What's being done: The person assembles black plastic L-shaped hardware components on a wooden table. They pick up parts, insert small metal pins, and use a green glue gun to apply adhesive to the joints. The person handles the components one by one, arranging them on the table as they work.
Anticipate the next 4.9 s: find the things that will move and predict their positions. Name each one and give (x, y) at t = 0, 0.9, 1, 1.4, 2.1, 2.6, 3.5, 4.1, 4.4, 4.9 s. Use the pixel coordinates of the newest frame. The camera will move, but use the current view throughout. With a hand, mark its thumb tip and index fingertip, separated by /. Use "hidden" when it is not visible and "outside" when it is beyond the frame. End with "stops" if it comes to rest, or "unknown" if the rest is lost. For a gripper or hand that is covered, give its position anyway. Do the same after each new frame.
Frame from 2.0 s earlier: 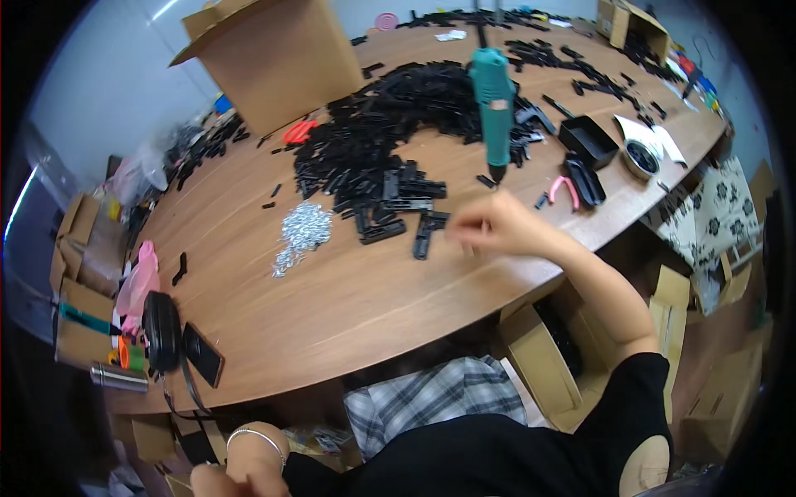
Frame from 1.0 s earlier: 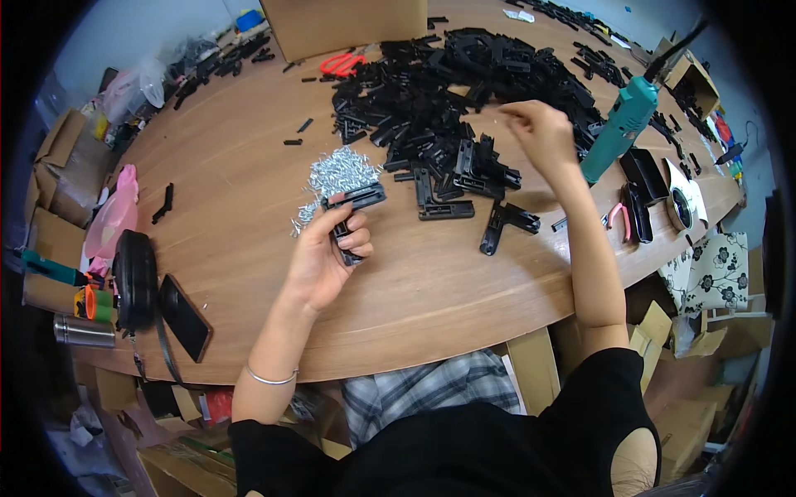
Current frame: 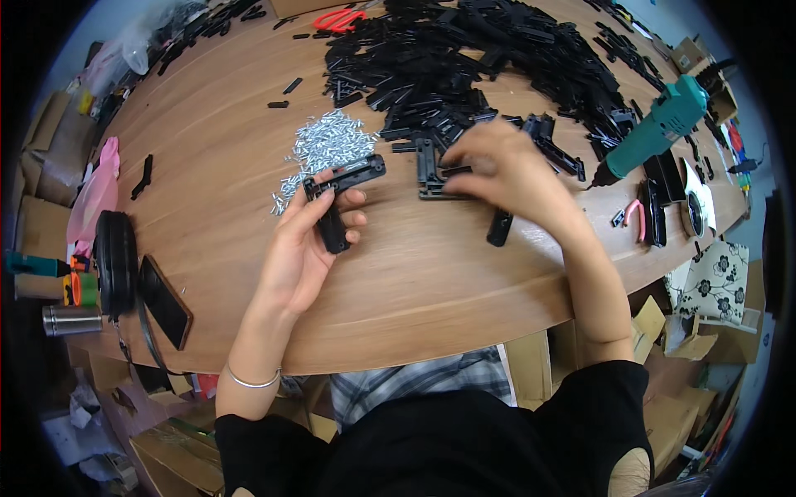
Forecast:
black L-shaped plastic housing: (331, 193) (246, 173) (248, 174) (263, 182) (314, 186) (368, 207) (365, 218) (366, 220) (374, 222) (360, 249)
black L-shaped plastic housing: (433, 181) hidden hidden hidden (477, 130) stops
small black plastic slider: hidden hidden hidden hidden hidden (563, 114) (439, 154) (446, 138) (408, 190) (379, 229)
left hand: (321, 193)/(333, 173) (227, 172)/(237, 169) (228, 172)/(237, 168) (237, 180)/(242, 166) (298, 187)/(312, 158) (364, 216)/(371, 187) (370, 214)/(377, 190) (385, 227)/(377, 197) (417, 246)/(386, 201) (403, 255)/(362, 228)
right hand: (462, 181)/(456, 155) (345, 58)/(338, 51) (342, 57)/(337, 45) (350, 85)/(343, 75) (564, 104)/(550, 92) (573, 118)/(574, 110) (454, 154)/(444, 136) (466, 143)/(454, 125) (429, 189)/(422, 175) (395, 245)/(387, 240)

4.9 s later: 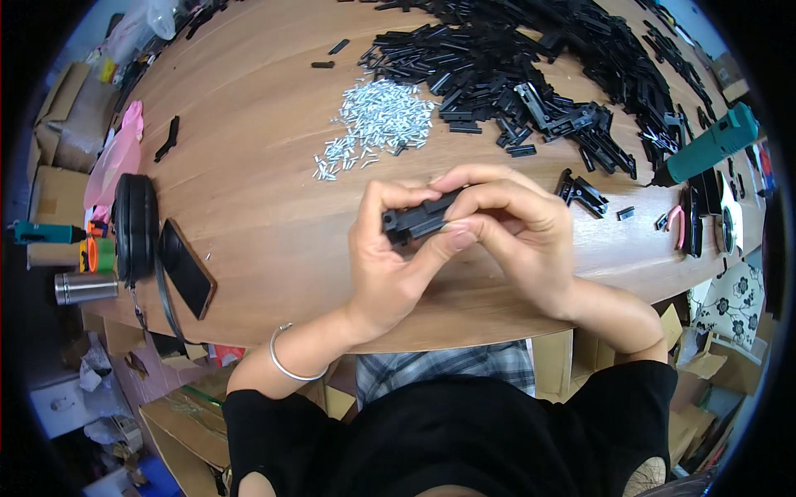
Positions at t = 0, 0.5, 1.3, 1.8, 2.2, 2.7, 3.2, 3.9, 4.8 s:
black L-shaped plastic housing: (413, 222) (388, 233) (270, 247) stops
black L-shaped plastic housing: (539, 113) (539, 113) (457, 124) (421, 166) (374, 205) (295, 135) (259, 143) (349, 136) (362, 125)
small black T-shaped pin: hidden hidden hidden hidden hidden hidden hidden (412, 112) (388, 153)
left hand: (467, 234)/(423, 200) (456, 239)/(404, 202) (444, 229)/(431, 167) (439, 176)/(420, 133) (381, 214)/(385, 190) (281, 129)/(303, 113) (226, 148)/(251, 119) (312, 143)/(345, 112) (329, 164)/(357, 105)
right hand: (458, 222)/(451, 216) (456, 225)/(444, 204) (490, 161)/(482, 95) (625, 116)/(618, 104) (595, 134)/(592, 121) (496, 111)/(487, 102) (379, 46)/(370, 46) (432, 108)/(426, 87) (391, 163)/(393, 152)

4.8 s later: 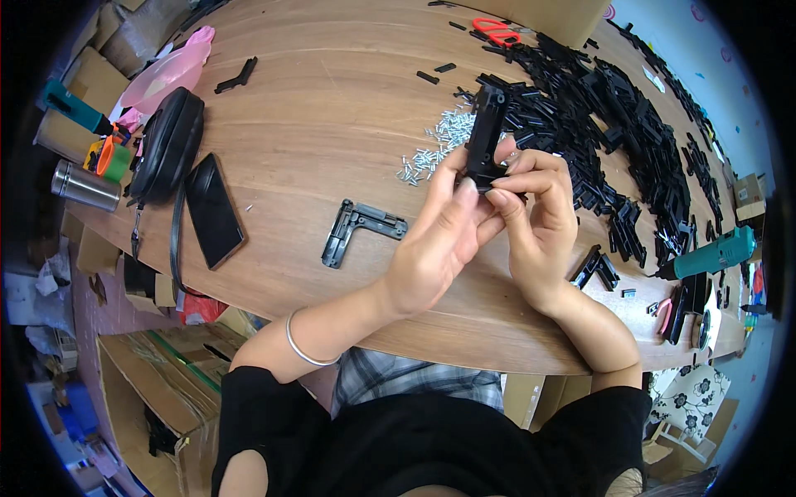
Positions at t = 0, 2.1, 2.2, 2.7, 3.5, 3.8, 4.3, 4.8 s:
black L-shaped plastic housing: (352, 222) (352, 222) (352, 222) (384, 231) (482, 321) (493, 333) (511, 390) (517, 401)
black L-shaped plastic housing: (483, 152) (425, 287) stops
small black T-shaped pin: hidden hidden hidden (537, 177) (470, 362) (483, 358) hidden hidden
left hand: (458, 173)/(485, 135) (358, 236)/(337, 187) (353, 234)/(334, 186) (381, 262)/(389, 221) (461, 329)/(474, 288) (471, 360)/(483, 304) (478, 399)/(512, 366) (502, 395)/(521, 379)
right hand: (490, 192)/(499, 185) (484, 89)/(468, 81) (483, 89)/(468, 79) (555, 176)/(523, 159) (484, 377)/(490, 358) (490, 374)/(495, 359) (516, 374)/(490, 361) (504, 376)/(493, 372)

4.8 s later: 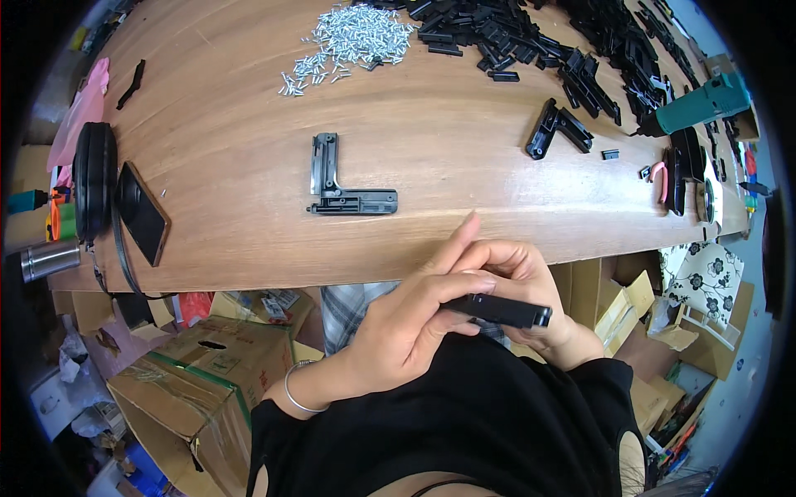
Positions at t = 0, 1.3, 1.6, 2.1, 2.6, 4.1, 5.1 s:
black L-shaped plastic housing: (495, 309) (241, 203) stops
black L-shaped plastic housing: (555, 124) (346, 207) (297, 220) (349, 189) (400, 199) (429, 164) (434, 169)
small black T-shaped pin: hidden outside outside (386, 189) (408, 250) hidden hidden
left hand: (468, 306)/(487, 281) (309, 225)/(317, 181) (261, 232)/(268, 189) (293, 221)/(318, 166) (357, 255)/(390, 182) (450, 174)/(429, 132) (250, 125)/(329, 91)
right hand: (467, 281)/(451, 279) outside outside (397, 210)/(388, 188) (411, 261)/(415, 247) (616, 112)/(608, 70) (363, 50)/(348, 39)

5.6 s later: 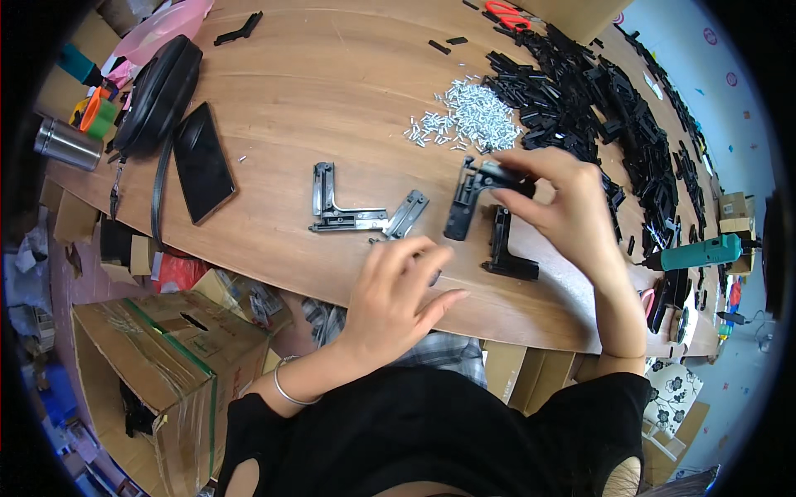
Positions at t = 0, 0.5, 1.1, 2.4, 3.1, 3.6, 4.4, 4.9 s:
black L-shaped plastic housing: (476, 185) (430, 264) (416, 230) (525, 341) (489, 348) (314, 249) stops
black L-shaped plastic housing: hidden hidden hidden (615, 220) (615, 220) (610, 209) (390, 253) (406, 264)
left hand: (457, 298)/(449, 252) (444, 284)/(443, 243) (393, 230)/(420, 196) (504, 358)/(530, 308) (471, 351)/(492, 311) (304, 246)/(297, 218) (382, 265)/(385, 219) (394, 272)/(400, 222)
right hand: (505, 198)/(502, 157) (489, 81)/(481, 74) (541, 146)/(524, 137) (527, 360)/(546, 312) (518, 341)/(512, 324) (616, 233)/(633, 202) (497, 77)/(489, 77) (504, 85)/(493, 79)

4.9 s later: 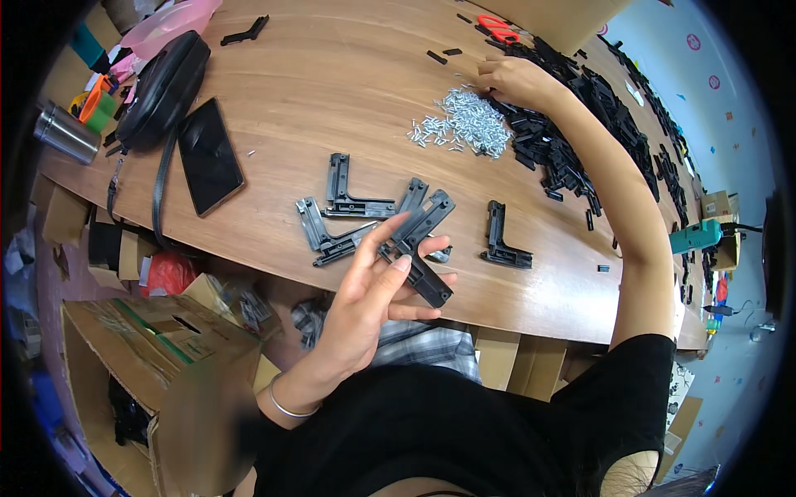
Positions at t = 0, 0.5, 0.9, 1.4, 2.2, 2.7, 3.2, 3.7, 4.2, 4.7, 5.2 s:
black L-shaped plastic housing: (499, 246) (499, 246) (499, 246) (499, 246) (499, 246) (499, 246) (499, 246) (499, 237) (502, 229) stops
black L-shaped plastic housing: (414, 250) (416, 240) (460, 246) (496, 270) (511, 297) (531, 338) (518, 342) (469, 281) (479, 283) stops
small black T-shaped pin: hidden (518, 140) (506, 282) (487, 310) (497, 327) hidden hidden hidden hidden hidden hidden
small black plastic slider: (603, 267) (603, 267) (603, 267) (603, 267) (603, 267) (603, 267) (603, 267) (603, 260) (512, 292) (492, 294) (486, 294)
left hand: (404, 256)/(406, 214) (407, 250)/(416, 213) (432, 253)/(459, 222) (484, 297)/(488, 245) (496, 325)/(499, 274) (501, 349)/(526, 313) (502, 345)/(502, 297) (474, 293)/(470, 251) (466, 309)/(478, 233) stops
right hand: (496, 95)/(485, 90) (521, 156)/(504, 144) (506, 297)/(505, 275) (502, 321)/(508, 301) (500, 334)/(509, 325) (529, 341)/(504, 313) (516, 352)/(507, 340) (598, 265)/(604, 264) (526, 305)/(528, 293) (508, 311)/(510, 296) (503, 317)/(501, 296)

